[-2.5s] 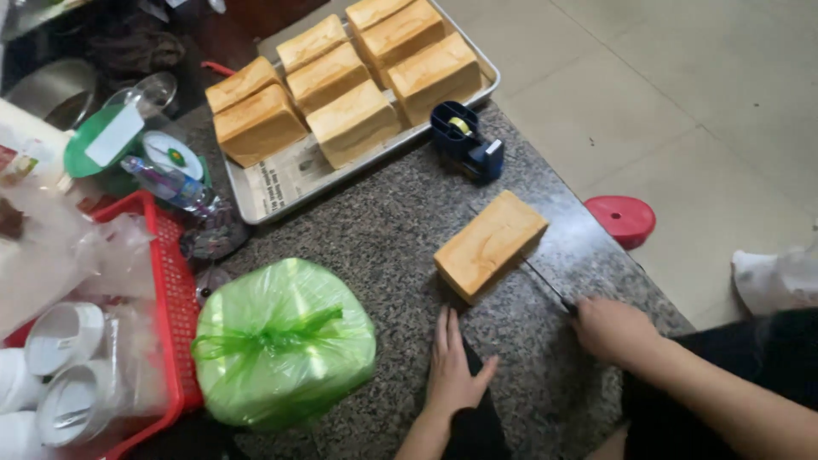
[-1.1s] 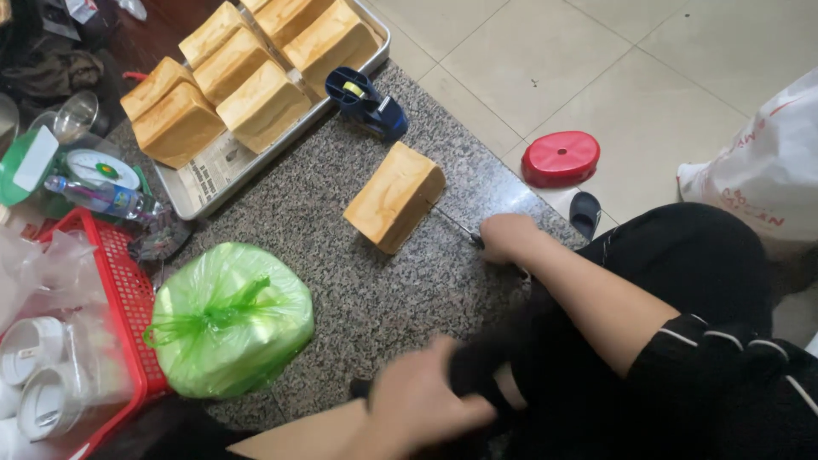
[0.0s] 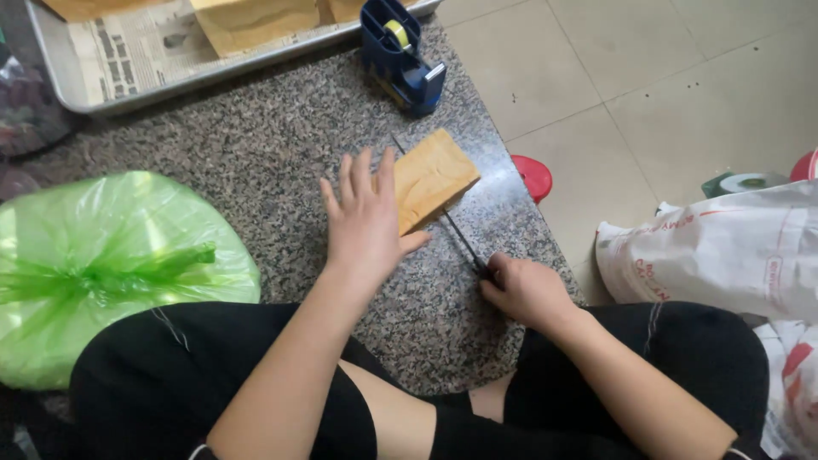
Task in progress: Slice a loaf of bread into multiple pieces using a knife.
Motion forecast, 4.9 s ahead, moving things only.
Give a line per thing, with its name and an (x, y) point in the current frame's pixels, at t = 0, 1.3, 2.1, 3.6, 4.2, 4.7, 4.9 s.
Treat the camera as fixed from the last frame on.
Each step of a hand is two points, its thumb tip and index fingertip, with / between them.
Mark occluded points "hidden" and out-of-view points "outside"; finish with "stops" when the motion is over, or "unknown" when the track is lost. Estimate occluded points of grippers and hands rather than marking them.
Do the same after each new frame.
long bread knife with black handle: (450, 222) (472, 237) (493, 266) (498, 280) (498, 280) (478, 253) (494, 275)
left hand: (425, 242)/(386, 150) (444, 248)/(420, 177) (449, 254)/(423, 183) (449, 259)/(423, 190) stops
right hand: (482, 287)/(497, 273) (492, 289)/(508, 275) (513, 329)/(526, 306) (524, 353)/(540, 332) (532, 359)/(543, 350) (501, 311)/(512, 303) (521, 340)/(532, 333)

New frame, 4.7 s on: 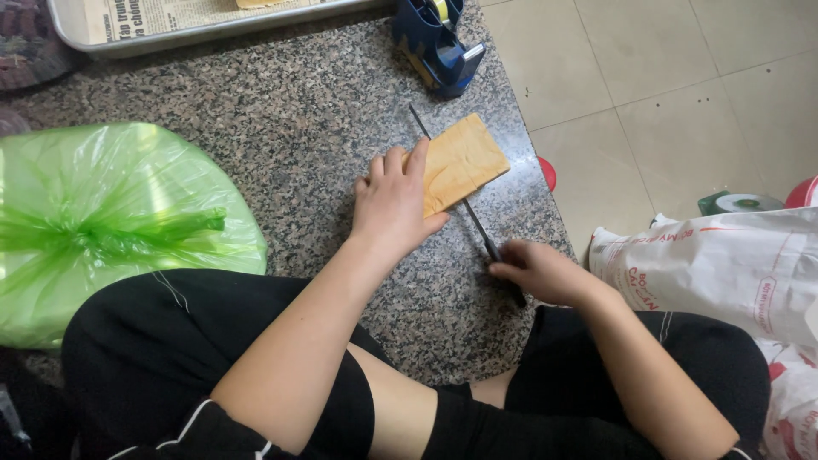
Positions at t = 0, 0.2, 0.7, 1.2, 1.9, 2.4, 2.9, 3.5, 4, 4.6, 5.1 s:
long bread knife with black handle: (470, 212) (485, 236) (481, 229) (468, 203) (467, 203) (481, 229) (485, 238) (472, 216) (466, 204) (481, 234) (487, 241)
right hand: (492, 272)/(501, 265) (508, 301)/(518, 296) (504, 290)/(521, 294) (488, 248)/(492, 244) (485, 241)/(488, 249) (505, 281)/(518, 295) (514, 292)/(523, 301) (501, 264)/(507, 281) (492, 248)/(497, 264) (508, 285)/(516, 298) (545, 318)/(530, 307)

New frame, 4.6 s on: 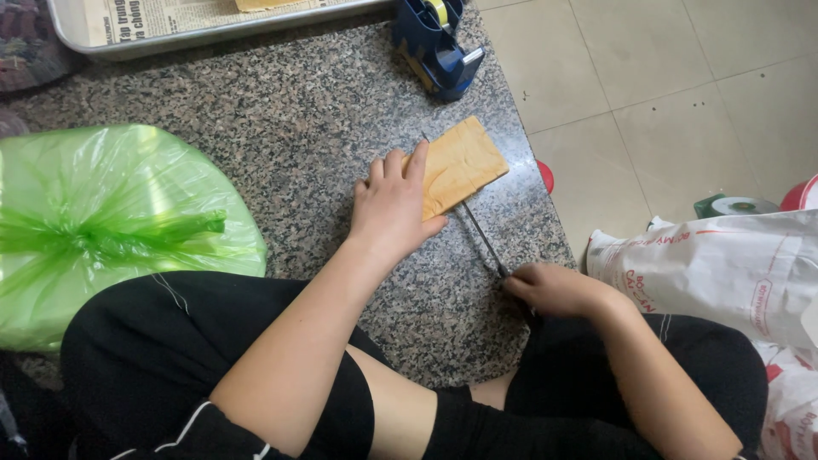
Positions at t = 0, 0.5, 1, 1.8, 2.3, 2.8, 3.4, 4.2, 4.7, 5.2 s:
long bread knife with black handle: (481, 234) (486, 240) (470, 213) (482, 235) (469, 206) (476, 227) (488, 245) (482, 235) (475, 225) (470, 216)
left hand: (443, 221)/(419, 143) (443, 222)/(420, 144) (441, 222)/(420, 144) (442, 223)/(421, 144) (441, 224)/(421, 145) (441, 224)/(419, 144) (442, 224)/(420, 145) (444, 224)/(421, 145) (442, 200)/(421, 147) (443, 203)/(420, 148)
right hand: (507, 284)/(516, 297) (544, 318)/(529, 306) (500, 260)/(497, 271) (513, 284)/(516, 297) (501, 246)/(495, 260) (507, 275)/(509, 287) (515, 294)/(527, 313) (516, 287)/(521, 304) (507, 272)/(505, 279) (501, 264)/(495, 267)

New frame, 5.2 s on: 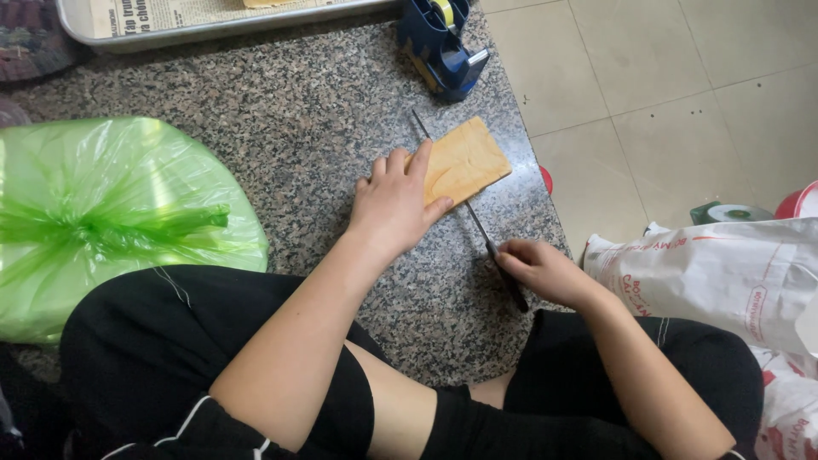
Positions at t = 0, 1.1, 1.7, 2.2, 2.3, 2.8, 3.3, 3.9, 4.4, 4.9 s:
long bread knife with black handle: (473, 213) (473, 209) (478, 217) (492, 239) (485, 231) (490, 237) (487, 221) (485, 228) (486, 227) (474, 199)
right hand: (503, 262)/(497, 264) (501, 257)/(495, 254) (504, 264)/(496, 258) (516, 296)/(518, 305) (510, 284)/(507, 284) (515, 299)/(521, 303) (493, 257)/(489, 258) (503, 292)/(513, 293) (505, 281)/(515, 293) (503, 240)/(501, 264)

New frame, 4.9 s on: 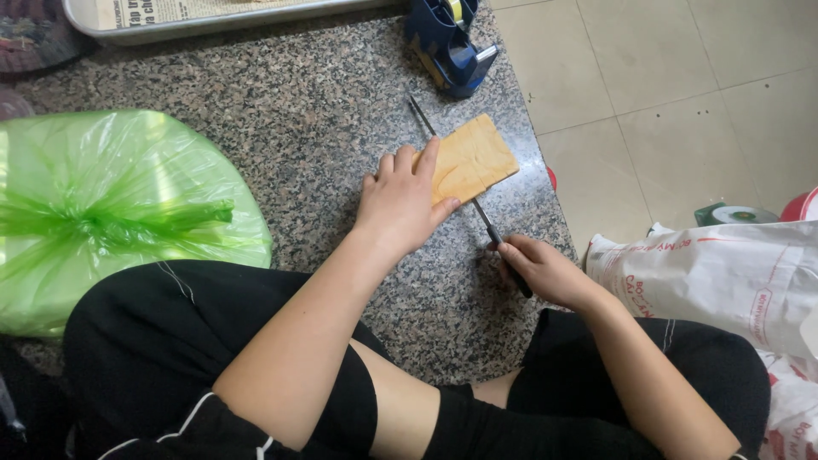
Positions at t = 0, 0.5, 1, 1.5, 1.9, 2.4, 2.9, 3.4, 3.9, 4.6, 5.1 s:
long bread knife with black handle: (476, 202) (489, 229) (487, 228) (477, 203) (485, 224) (481, 214) (493, 238) (478, 205) (485, 222) (492, 232) (492, 221)
right hand: (504, 244)/(501, 267) (522, 280)/(524, 299) (508, 286)/(512, 304) (508, 244)/(501, 269) (503, 283)/(507, 295) (510, 267)/(505, 281) (517, 296)/(520, 310) (504, 259)/(498, 267) (510, 275)/(508, 286) (520, 292)/(523, 305) (522, 266)/(520, 275)

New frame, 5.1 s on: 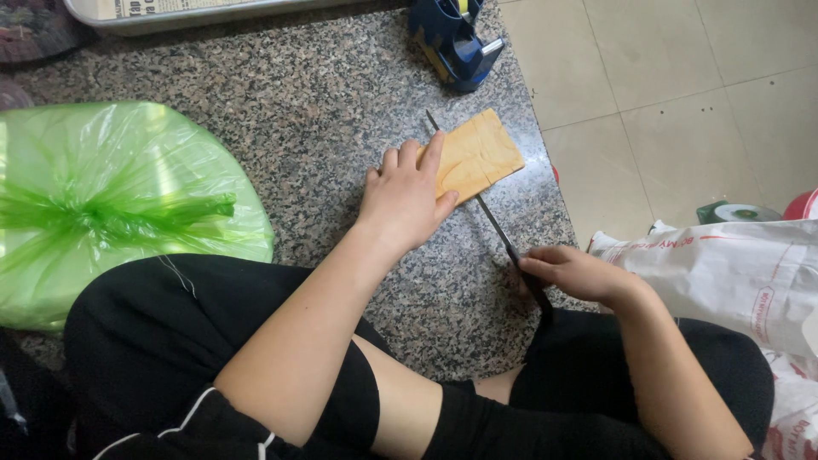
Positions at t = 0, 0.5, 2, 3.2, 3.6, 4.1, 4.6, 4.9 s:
long bread knife with black handle: (492, 220) (479, 200) (480, 202) (492, 228) (479, 199) (495, 235) (481, 200) (488, 221)
right hand: (522, 265)/(519, 273) (509, 245)/(499, 255) (510, 254)/(499, 254) (517, 286)/(516, 295) (505, 246)/(496, 251) (518, 293)/(521, 310) (508, 249)/(499, 253) (508, 273)/(509, 284)

